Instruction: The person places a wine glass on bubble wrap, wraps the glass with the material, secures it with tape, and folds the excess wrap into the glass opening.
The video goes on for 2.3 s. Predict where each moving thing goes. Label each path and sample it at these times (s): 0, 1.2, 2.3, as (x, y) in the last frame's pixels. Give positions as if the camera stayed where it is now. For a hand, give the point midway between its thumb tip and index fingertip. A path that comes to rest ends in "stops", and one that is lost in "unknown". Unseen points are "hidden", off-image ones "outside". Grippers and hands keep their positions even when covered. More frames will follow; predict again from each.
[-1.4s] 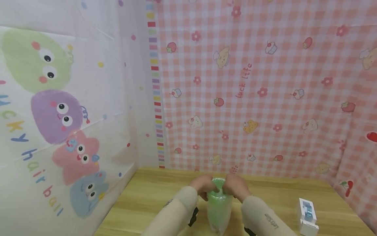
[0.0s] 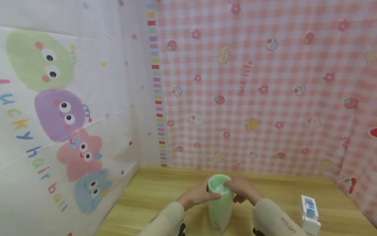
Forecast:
left hand: (217, 182) (215, 201) unknown
right hand: (224, 183) (217, 195) unknown

